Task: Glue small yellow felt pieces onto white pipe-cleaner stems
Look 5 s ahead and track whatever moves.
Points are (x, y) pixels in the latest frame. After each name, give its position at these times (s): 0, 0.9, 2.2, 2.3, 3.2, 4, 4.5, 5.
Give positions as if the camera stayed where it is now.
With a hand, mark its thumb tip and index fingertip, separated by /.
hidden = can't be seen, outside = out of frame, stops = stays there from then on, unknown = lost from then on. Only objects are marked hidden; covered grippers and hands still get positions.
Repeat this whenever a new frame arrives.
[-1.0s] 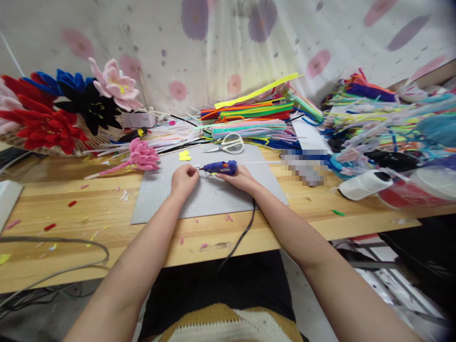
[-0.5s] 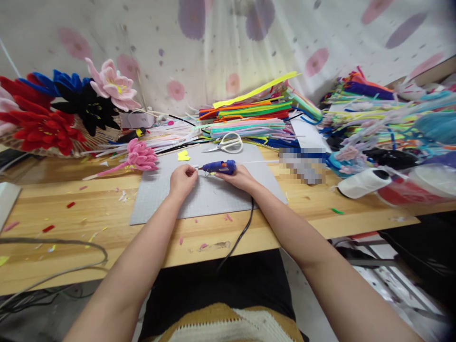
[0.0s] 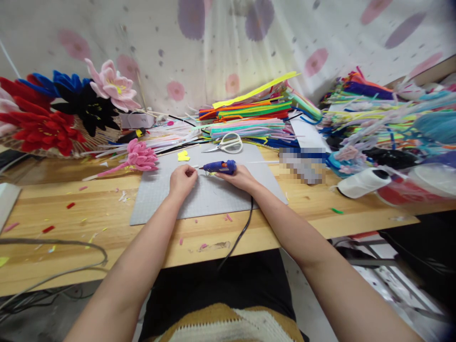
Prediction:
blue hot glue gun: (222, 167) (228, 164) (242, 155) stops
right hand: (216, 175)/(218, 172) (221, 172)/(223, 172) (234, 161)/(238, 159) (234, 162)/(239, 159) (217, 177)/(214, 171) (211, 174)/(211, 174) (208, 176)/(209, 167) (205, 173)/(210, 165)

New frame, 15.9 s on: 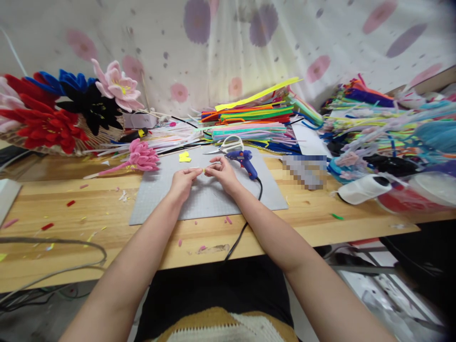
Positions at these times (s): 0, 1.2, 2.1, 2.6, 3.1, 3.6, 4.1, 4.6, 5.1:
right hand: (205, 169)/(212, 162) (202, 174)/(209, 164) (202, 174)/(209, 165) (201, 176)/(208, 166) (201, 176)/(207, 166) (203, 175)/(210, 166) (203, 175)/(210, 166) (235, 181)/(240, 181) (231, 161)/(234, 163)

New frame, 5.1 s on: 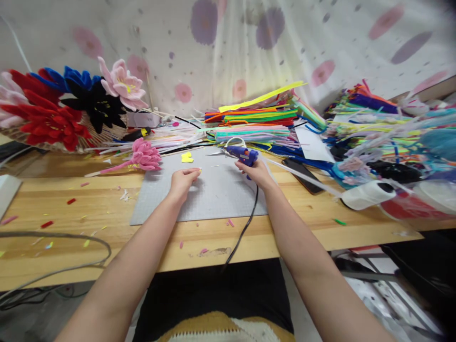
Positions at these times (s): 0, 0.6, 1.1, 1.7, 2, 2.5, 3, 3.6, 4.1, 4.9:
blue hot glue gun: (244, 154) (229, 168) (228, 168) (229, 168) (229, 167) (229, 167) (235, 165) (252, 159) (248, 162) (248, 162)
left hand: (203, 171)/(201, 171) (203, 171)/(201, 171) (203, 171)/(201, 171) (203, 172)/(202, 172) (203, 173)/(202, 172) (203, 173)/(202, 172) (203, 171)/(201, 171) (203, 170)/(200, 171) (200, 171)/(196, 174) (199, 167)/(191, 167)
right hand: (234, 163)/(237, 165) (223, 176)/(227, 179) (223, 177)/(228, 179) (223, 177)/(227, 178) (223, 176)/(226, 177) (223, 177)/(226, 178) (229, 173)/(232, 175) (244, 164)/(248, 165) (250, 179)/(264, 180) (206, 177)/(210, 171)

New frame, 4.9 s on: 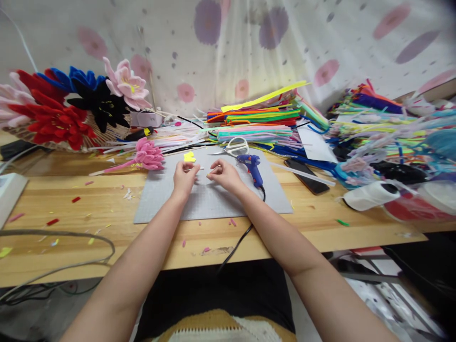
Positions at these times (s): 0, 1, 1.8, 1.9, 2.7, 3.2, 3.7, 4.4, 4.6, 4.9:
left hand: (201, 166)/(194, 166) (207, 165)/(202, 163) (200, 165)/(186, 160) (200, 165)/(187, 159) (207, 170)/(196, 162) (210, 171)/(197, 161) (203, 167)/(188, 159) (215, 165)/(211, 141) (213, 162)/(215, 143) (217, 164)/(216, 141)
right hand: (208, 176)/(212, 170) (206, 176)/(212, 168) (210, 175)/(212, 172) (211, 173)/(212, 172) (206, 175)/(215, 169) (208, 175)/(218, 169) (222, 166)/(222, 163) (224, 180)/(225, 182) stops

